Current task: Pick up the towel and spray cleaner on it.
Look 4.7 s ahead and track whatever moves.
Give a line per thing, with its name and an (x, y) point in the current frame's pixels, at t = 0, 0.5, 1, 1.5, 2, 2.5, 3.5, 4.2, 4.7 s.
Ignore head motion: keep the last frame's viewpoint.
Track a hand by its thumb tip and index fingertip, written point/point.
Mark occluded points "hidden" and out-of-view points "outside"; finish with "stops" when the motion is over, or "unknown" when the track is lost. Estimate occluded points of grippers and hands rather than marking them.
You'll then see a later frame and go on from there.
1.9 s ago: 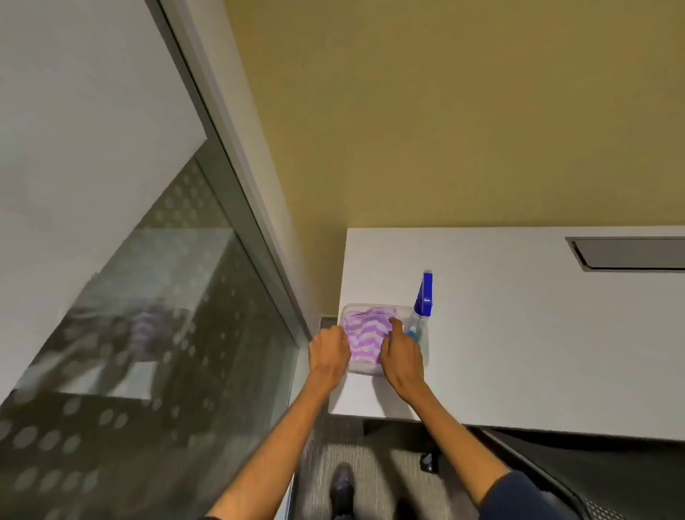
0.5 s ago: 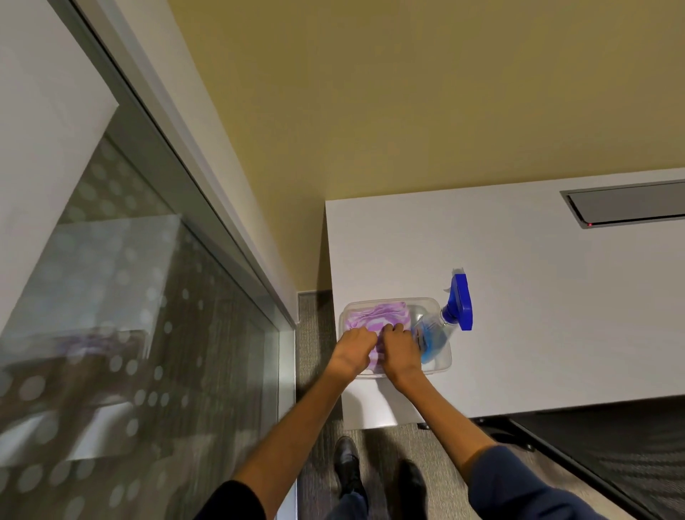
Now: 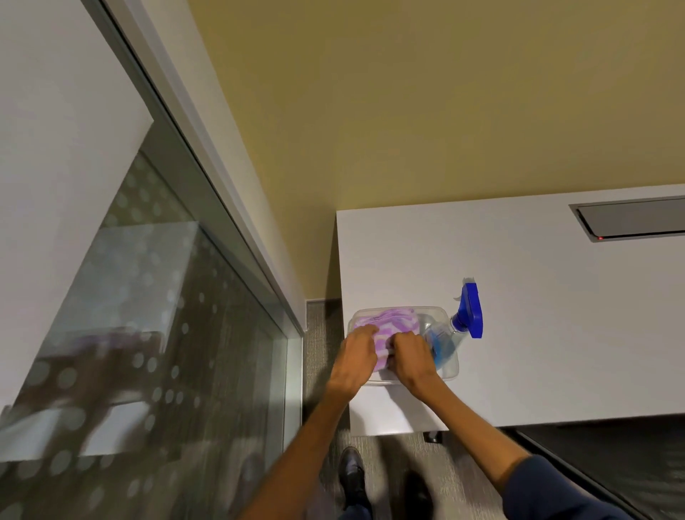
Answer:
purple and white chevron towel: (386, 332) (374, 338) (382, 352) (380, 360) (386, 361) (367, 331) (386, 309) (383, 303) (387, 295)
clear spray bottle with blue trigger: (454, 330) (454, 330) (454, 330) (454, 330) (454, 330) (450, 337) (480, 432) (485, 436) (485, 430)
left hand: (371, 338)/(377, 329) (329, 342)/(350, 341) (373, 344)/(383, 331) (382, 353)/(383, 348) (378, 348)/(384, 337) (355, 317)/(361, 311) (380, 291)/(385, 283) (367, 285)/(379, 277) (371, 279)/(384, 270)
right hand: (394, 353)/(393, 354) (388, 353)/(392, 360) (399, 374)/(401, 366) (403, 359)/(418, 334) (434, 354)/(442, 352) (437, 315)/(446, 293) (428, 342)/(438, 369) (438, 348)/(445, 378) (445, 348)/(453, 375)

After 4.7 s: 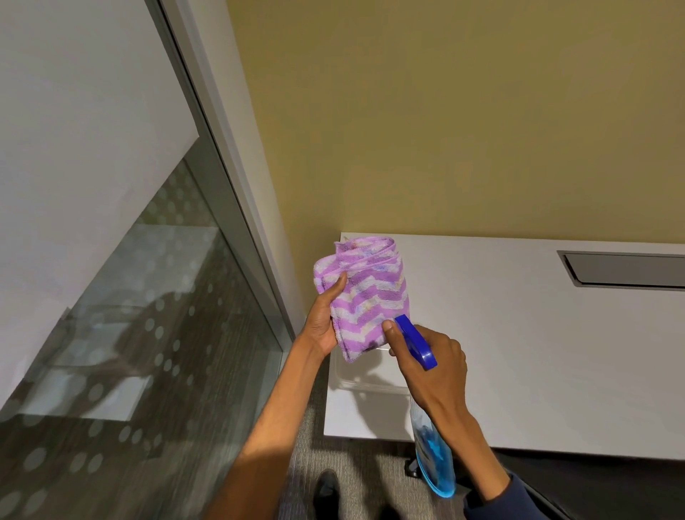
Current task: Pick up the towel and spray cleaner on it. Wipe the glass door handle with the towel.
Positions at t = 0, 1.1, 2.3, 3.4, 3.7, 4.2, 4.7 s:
purple and white chevron towel: (364, 296) (367, 293) (354, 292) (318, 305) (321, 307) (333, 313) (332, 356)
clear spray bottle with blue trigger: (426, 410) (428, 410) (427, 396) (418, 333) (417, 333) (426, 332) (426, 332)
left hand: (352, 279)/(365, 275) (356, 277)/(368, 273) (344, 276)/(355, 273) (303, 286)/(319, 285) (308, 288)/(322, 287) (322, 294)/(335, 291) (309, 333)/(330, 331)
right hand: (394, 328)/(404, 360) (397, 329)/(415, 359) (402, 322)/(421, 355) (414, 297)/(425, 298) (413, 297)/(427, 298) (418, 322)/(481, 309) (341, 335)/(344, 319)

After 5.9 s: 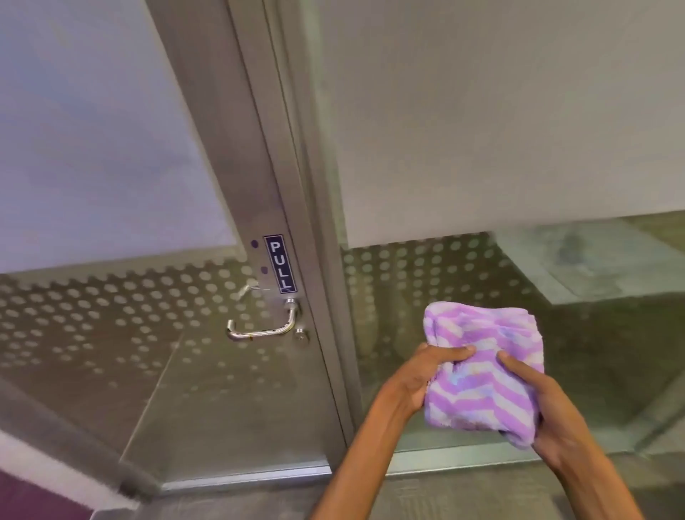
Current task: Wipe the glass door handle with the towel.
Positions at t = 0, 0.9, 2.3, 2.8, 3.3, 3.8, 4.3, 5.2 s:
purple and white chevron towel: (485, 371) (270, 344) (256, 227) (263, 250) (261, 276) (259, 287) (249, 289) (317, 283)
left hand: (477, 357)/(479, 348) (264, 323)/(269, 319) (179, 197)/(166, 164) (178, 196)/(167, 163) (171, 195)/(166, 162) stops
right hand: (493, 361)/(478, 362) (277, 325)/(259, 324) (226, 247)/(249, 211) (244, 286)/(233, 240) (244, 304)/(231, 275) (253, 305)/(237, 290) (241, 292)/(240, 300) (338, 266)/(315, 257)

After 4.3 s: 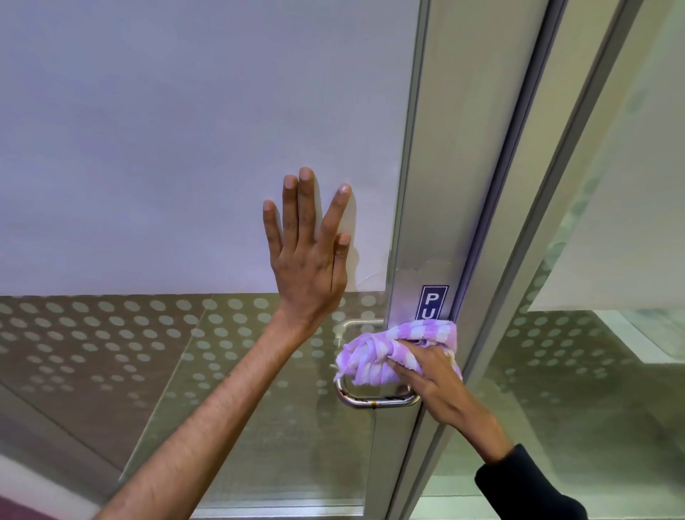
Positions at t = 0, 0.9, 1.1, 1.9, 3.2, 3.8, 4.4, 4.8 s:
purple and white chevron towel: (396, 352) (539, 376) (488, 399) (416, 377) (396, 396) (359, 398) (361, 399) (384, 404)
right hand: (389, 356)/(380, 364) (572, 356)/(543, 340) (506, 368)/(487, 352) (399, 389)/(414, 359) (384, 392)/(408, 365) (325, 430)/(341, 375) (357, 458)/(326, 408) (392, 444)/(351, 415)

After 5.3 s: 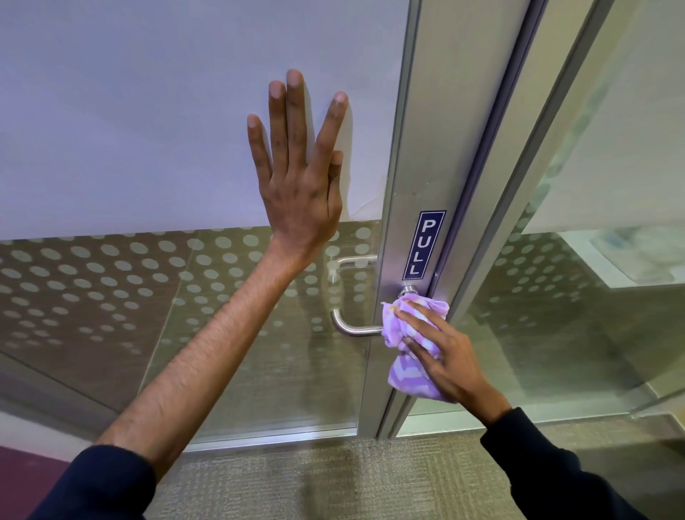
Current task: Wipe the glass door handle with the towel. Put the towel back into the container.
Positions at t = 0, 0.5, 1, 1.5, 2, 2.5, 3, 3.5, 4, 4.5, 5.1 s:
purple and white chevron towel: (414, 343) (385, 366) (319, 389) (308, 400) (390, 341) (625, 396) outside outside outside outside outside
left hand: (327, 143)/(322, 90) (328, 142)/(322, 89) (327, 145)/(321, 90) (328, 148)/(324, 95) (313, 164)/(271, 103) (475, 305)/(452, 243) outside outside outside outside outside
right hand: (407, 336)/(399, 306) (401, 331)/(408, 306) (324, 360)/(325, 330) (312, 364)/(310, 338) (402, 318)/(424, 274) (673, 369)/outside outside outside outside outside outside

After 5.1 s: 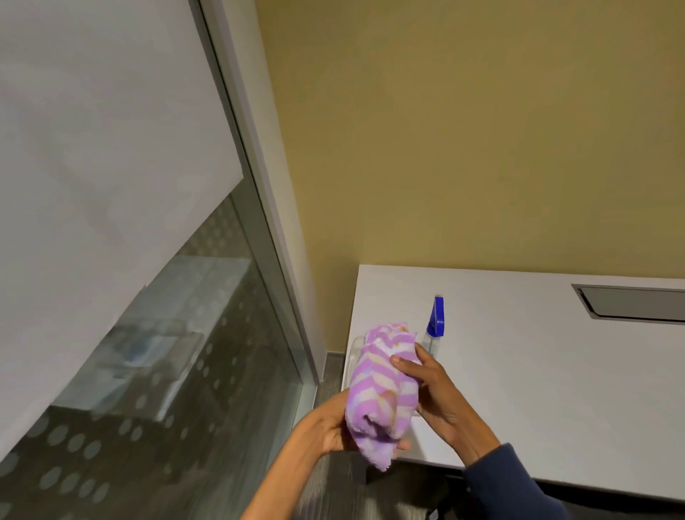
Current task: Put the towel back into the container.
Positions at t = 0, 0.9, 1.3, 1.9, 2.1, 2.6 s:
purple and white chevron towel: (383, 391) (378, 345) (378, 355) (372, 362) stops
left hand: (389, 397)/(400, 414) (371, 357)/(367, 339) (371, 357)/(363, 350) (383, 398)/(380, 359) (384, 398)/(379, 359) (385, 391)/(376, 365)
right hand: (391, 362)/(391, 343) (377, 325)/(391, 327) (375, 351)/(385, 345) (371, 364)/(388, 346) (375, 365)/(387, 353) (376, 363)/(388, 355)

